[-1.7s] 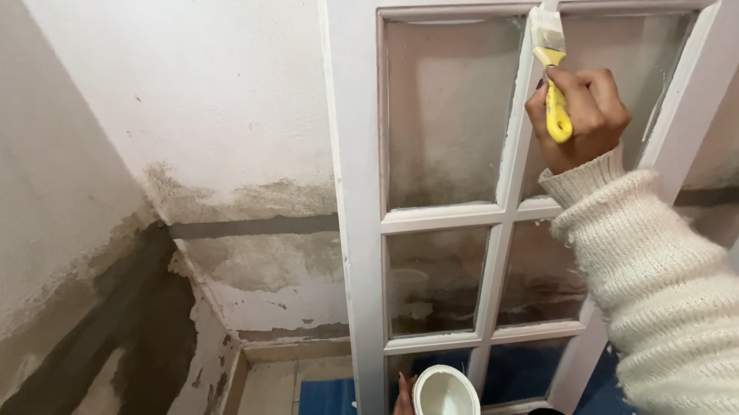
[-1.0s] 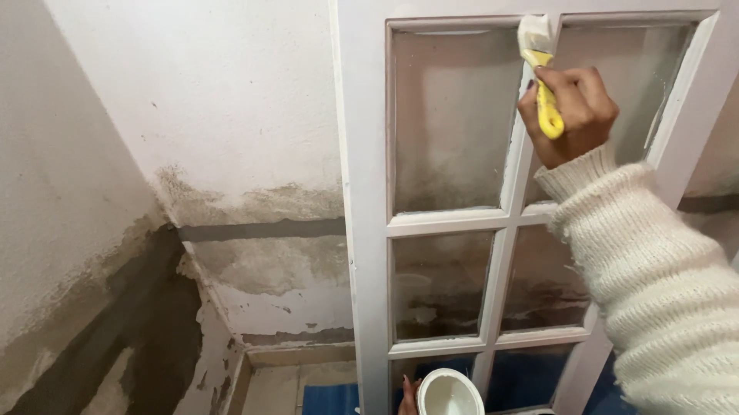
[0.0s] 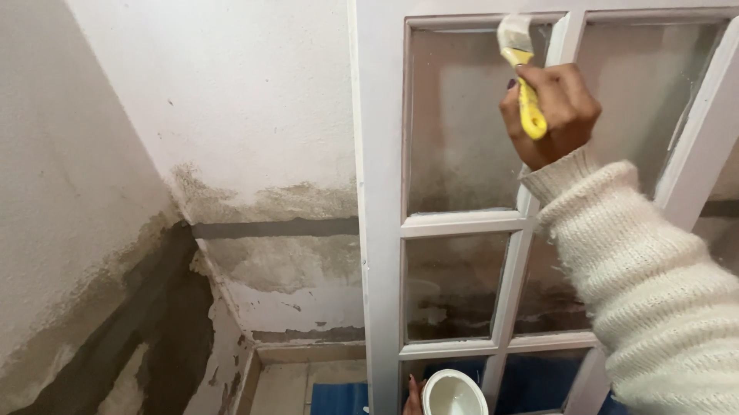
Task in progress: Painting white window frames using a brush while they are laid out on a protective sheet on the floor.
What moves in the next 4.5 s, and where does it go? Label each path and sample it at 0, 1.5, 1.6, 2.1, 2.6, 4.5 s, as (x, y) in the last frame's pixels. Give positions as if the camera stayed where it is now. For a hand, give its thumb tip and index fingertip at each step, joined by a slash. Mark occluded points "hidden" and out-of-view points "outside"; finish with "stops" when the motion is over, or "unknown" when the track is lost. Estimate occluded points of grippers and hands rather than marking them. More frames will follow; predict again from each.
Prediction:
yellow-handled paintbrush: (523, 74) hidden (546, 338) (457, 356) (462, 336) (471, 48)
open yellow paint can: (454, 397) (423, 366) (422, 361) (414, 357) (416, 358) (435, 414)
left hand: (406, 366)/(429, 369) (444, 395)/(374, 348) (442, 384)/(374, 344) (435, 378)/(377, 346) (435, 377)/(377, 346) outside/(396, 395)

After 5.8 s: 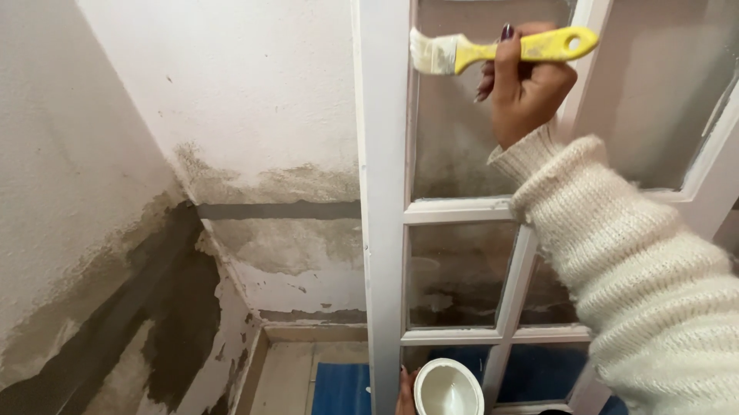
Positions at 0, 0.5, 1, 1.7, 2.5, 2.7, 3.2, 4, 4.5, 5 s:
yellow-handled paintbrush: (491, 51) (490, 17) (479, 82) (481, 136) (473, 139) (471, 155) (461, 194) (467, 167) (455, 212) (476, 169)
right hand: (509, 38)/(505, 43) (506, 4)/(491, 26) (491, 72)/(487, 76) (490, 125)/(488, 129) (483, 138)/(483, 136) (478, 153)/(481, 153) (469, 189)/(470, 189) (475, 171)/(478, 165) (461, 207)/(463, 206) (469, 161)/(474, 162)

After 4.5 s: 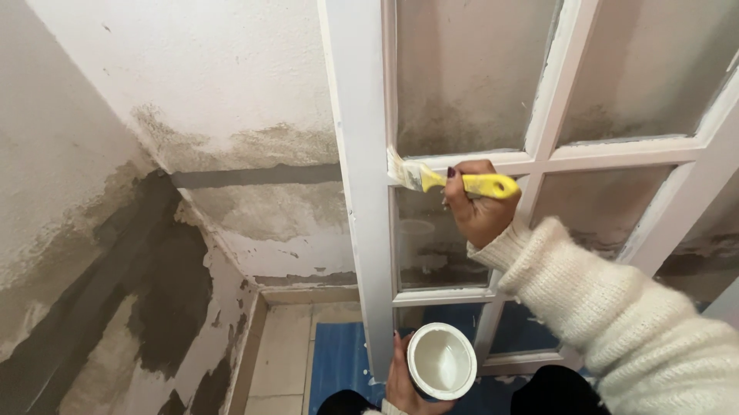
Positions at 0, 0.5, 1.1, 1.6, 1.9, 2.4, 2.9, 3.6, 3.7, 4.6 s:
yellow-handled paintbrush: (445, 181) (467, 132) (482, 303) (435, 343) (431, 348) (432, 346) (466, 295) (491, 142) (485, 143) (484, 149)
open yellow paint can: (441, 362) (438, 361) (413, 354) (409, 345) (406, 345) (409, 346) (411, 345) (417, 354) stops
left hand: (454, 394)/(395, 335) (452, 395)/(394, 333) (434, 366)/(374, 338) (434, 360)/(373, 343) (434, 358)/(373, 343) (432, 357)/(375, 344) (433, 358)/(369, 340) (440, 374)/(365, 343) stops
right hand: (451, 176)/(453, 174) (459, 122)/(465, 124) (485, 306)/(480, 294) (435, 357)/(434, 338) (428, 361)/(430, 343) (429, 362)/(431, 348) (475, 274)/(472, 279) (513, 135)/(511, 142) (506, 135)/(507, 143) (497, 141)/(502, 144)

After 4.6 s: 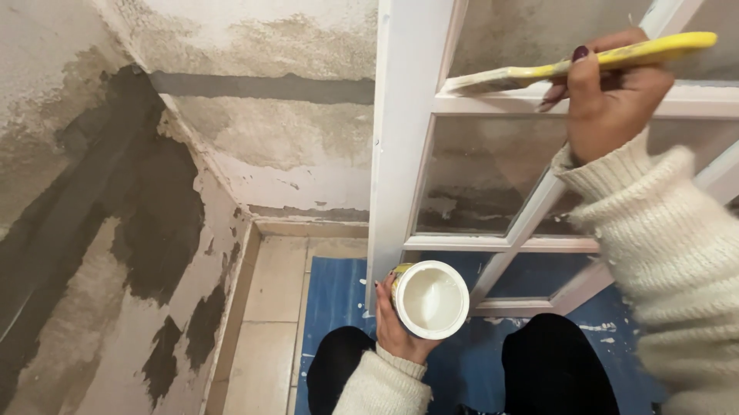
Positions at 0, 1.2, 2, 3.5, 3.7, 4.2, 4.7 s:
yellow-handled paintbrush: (560, 69) (551, 57) (635, 68) (670, 59) (677, 69) (627, 73) (601, 186)
open yellow paint can: (430, 299) (428, 296) (429, 295) (437, 296) (436, 296) (459, 303) (477, 294)
left hand: (449, 319)/(375, 285) (449, 320)/(375, 282) (447, 316)/(392, 272) (450, 315)/(407, 267) (449, 315)/(399, 267) (419, 285)/(433, 270) (491, 322)/(423, 261)
right hand: (585, 59)/(585, 65) (542, 50)/(554, 49) (651, 65)/(659, 62) (688, 47)/(693, 54) (697, 55)/(714, 58) (624, 71)/(639, 68) unknown

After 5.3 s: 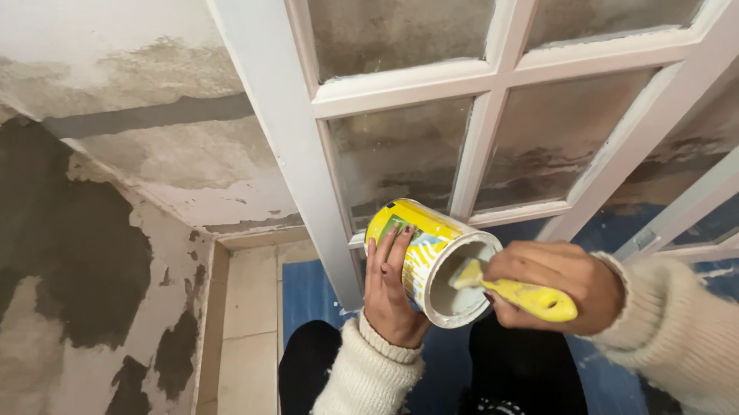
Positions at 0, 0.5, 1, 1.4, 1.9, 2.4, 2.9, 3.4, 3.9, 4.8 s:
yellow-handled paintbrush: (502, 288) (498, 292) (492, 239) (522, 222) outside outside outside outside outside outside
open yellow paint can: (434, 263) (434, 268) (414, 261) (401, 262) (420, 272) (437, 269) (452, 267) (452, 266) (456, 272) (457, 274)
left hand: (456, 283)/(380, 263) (458, 284)/(376, 268) (443, 276)/(358, 260) (438, 282)/(357, 251) (412, 276)/(375, 254) unknown
right hand: (496, 298)/(491, 280) (498, 301)/(493, 282) (504, 228)/(495, 224) (548, 205)/(535, 205) outside outside outside outside outside outside

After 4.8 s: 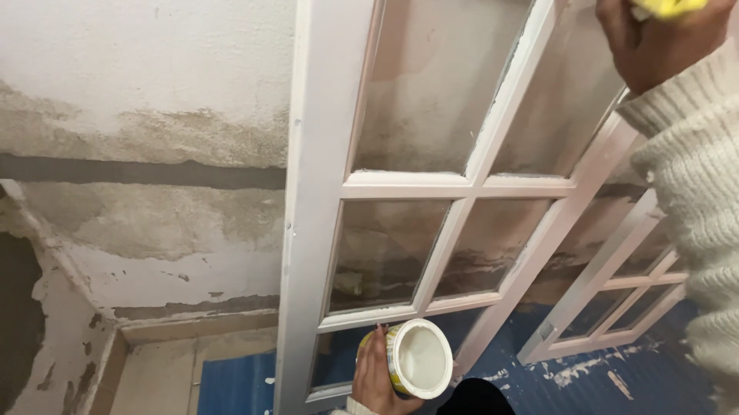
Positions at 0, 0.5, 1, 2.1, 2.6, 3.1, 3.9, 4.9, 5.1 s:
yellow-handled paintbrush: (658, 6) (523, 129) (566, 25) (524, 117) (499, 156) (491, 211) (506, 203) (597, 327) (564, 346)
right hand: (625, 12)/(621, 17) (513, 142)/(521, 123) (550, 37)/(561, 21) (514, 118)/(521, 106) (489, 179)/(495, 162) (481, 223)/(483, 209) (500, 210)/(505, 193) (613, 330)/(609, 325) (583, 344)/(577, 340)

